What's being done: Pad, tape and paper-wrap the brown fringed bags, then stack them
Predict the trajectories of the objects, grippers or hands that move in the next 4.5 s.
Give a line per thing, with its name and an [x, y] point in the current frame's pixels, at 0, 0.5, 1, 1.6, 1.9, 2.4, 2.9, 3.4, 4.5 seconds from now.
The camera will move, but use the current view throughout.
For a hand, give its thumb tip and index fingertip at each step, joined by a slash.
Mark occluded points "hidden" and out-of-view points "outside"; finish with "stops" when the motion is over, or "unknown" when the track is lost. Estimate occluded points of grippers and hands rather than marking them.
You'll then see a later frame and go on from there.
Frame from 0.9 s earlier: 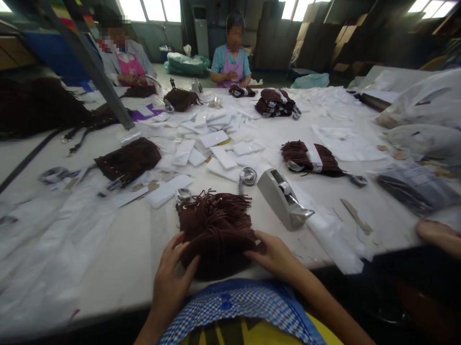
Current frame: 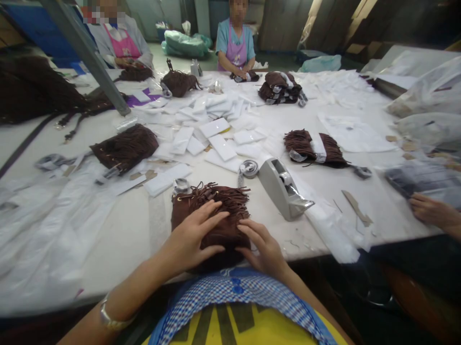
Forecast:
brown fringed bag: [210, 224] [214, 229] [212, 243] [209, 238] [213, 235] [212, 230] [208, 241] [208, 232] [209, 229]
left hand: [219, 244]/[225, 216] [182, 260]/[176, 239] [177, 244]/[183, 235] [167, 248]/[170, 238] [190, 250]/[183, 235] [186, 253]/[189, 250] [190, 259]/[189, 240] [168, 257]/[173, 241] [203, 266]/[211, 254]
right hand: [241, 246]/[239, 228] [253, 247]/[248, 225] [248, 250]/[240, 226] [246, 234]/[247, 229] [245, 240]/[249, 230] [253, 235]/[256, 240] [230, 240]/[221, 237] [234, 235]/[226, 236] [220, 266]/[209, 252]

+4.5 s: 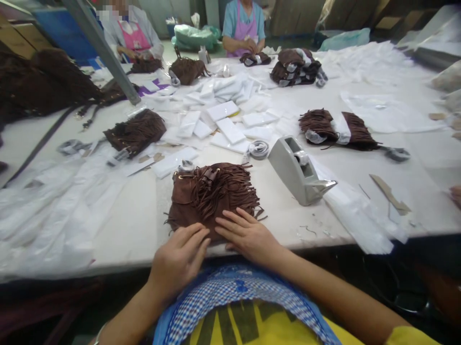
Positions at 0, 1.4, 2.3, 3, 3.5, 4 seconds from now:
brown fringed bag: [213, 201] [214, 208] [206, 209] [206, 206] [205, 207] [212, 211]
left hand: [207, 243]/[216, 231] [190, 191]/[193, 188] [201, 223]/[208, 204] [207, 221]/[208, 205] [203, 231]/[209, 209] [196, 247]/[222, 234]
right hand: [226, 247]/[215, 231] [222, 247]/[214, 236] [255, 207]/[248, 200] [260, 204]/[256, 202] [234, 205]/[232, 212] [251, 222]/[246, 218]

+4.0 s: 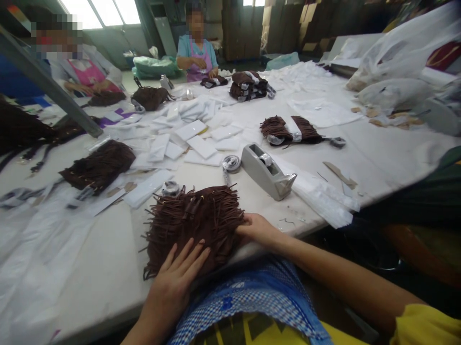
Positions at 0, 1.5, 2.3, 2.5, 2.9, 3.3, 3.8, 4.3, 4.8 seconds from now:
brown fringed bag: [194, 229] [204, 219] [205, 225] [210, 223] [207, 222] [208, 220] [205, 221] [211, 222] [212, 221]
left hand: [184, 272]/[208, 250] [192, 252]/[214, 236] [212, 267]/[219, 244] [172, 270]/[177, 254] [191, 239]/[177, 219] [179, 250]/[185, 232] [195, 233]/[195, 208] [186, 228]/[185, 215] [172, 208]/[169, 198]
right hand: [234, 229]/[229, 227] [243, 232]/[249, 221] [226, 227]/[216, 205] [209, 238]/[199, 211] [218, 222]/[206, 203] [215, 234]/[202, 211] [212, 246]/[200, 218] [214, 242]/[207, 230] [215, 243]/[208, 239]

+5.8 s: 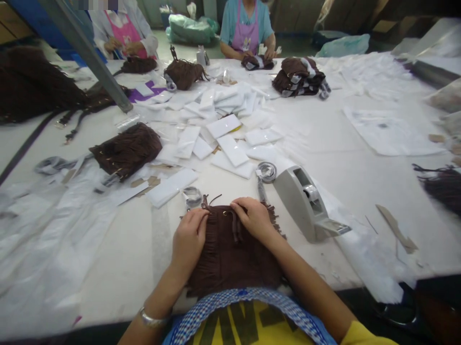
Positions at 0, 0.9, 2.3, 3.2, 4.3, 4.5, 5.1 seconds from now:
brown fringed bag: [230, 247] [230, 247] [222, 242] [227, 244] [216, 238] [216, 238] [223, 243]
left hand: [205, 219]/[209, 215] [183, 215]/[185, 211] [190, 254]/[200, 249] [194, 264]/[204, 259] [190, 234]/[194, 225] [210, 209]/[215, 205] [257, 214]/[254, 216]
right hand: [231, 206]/[231, 209] [235, 212]/[233, 214] [196, 219]/[191, 224] [201, 227]/[199, 224] [222, 211]/[221, 214] [235, 229]/[232, 226] [252, 214]/[251, 220]

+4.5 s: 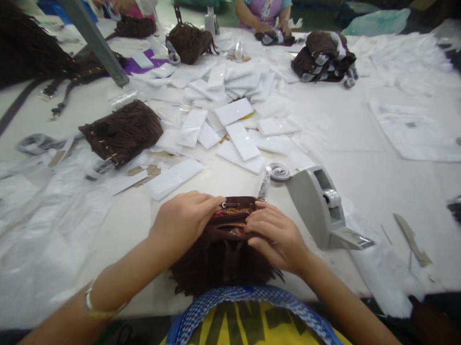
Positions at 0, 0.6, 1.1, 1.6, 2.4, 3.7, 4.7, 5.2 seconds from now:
brown fringed bag: [225, 246] [230, 247] [238, 246] [228, 245] [227, 249] [227, 239] [228, 255] [230, 266]
left hand: [218, 211]/[223, 206] [268, 216]/[263, 217] [261, 197]/[258, 203] [209, 223]/[202, 220] [230, 234]/[228, 207] [242, 281]/[254, 267] unknown
right hand: [247, 238]/[244, 234] [267, 221]/[264, 225] [277, 206]/[262, 209] [252, 201]/[260, 207] [243, 233]/[249, 206] [262, 149]/[263, 146] [333, 135]/[332, 135] [276, 282]/[263, 263]

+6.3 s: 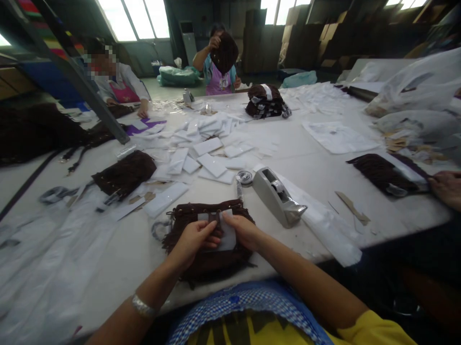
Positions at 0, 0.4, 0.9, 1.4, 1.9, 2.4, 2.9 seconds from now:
small white padding sheet: [218, 232] [218, 239] [212, 247] [205, 250] [202, 244] [207, 237] [206, 249]
left hand: [220, 222]/[219, 231] [204, 231]/[204, 234] [210, 232]/[208, 231] [207, 238]/[205, 235] [201, 243]/[202, 236] [209, 253]/[210, 235] [208, 245]/[206, 241]
right hand: [222, 213]/[220, 226] [217, 222]/[215, 228] [215, 230]/[212, 237] [211, 237]/[208, 241] [208, 233]/[209, 243] [213, 229]/[210, 243] [210, 234]/[205, 242]

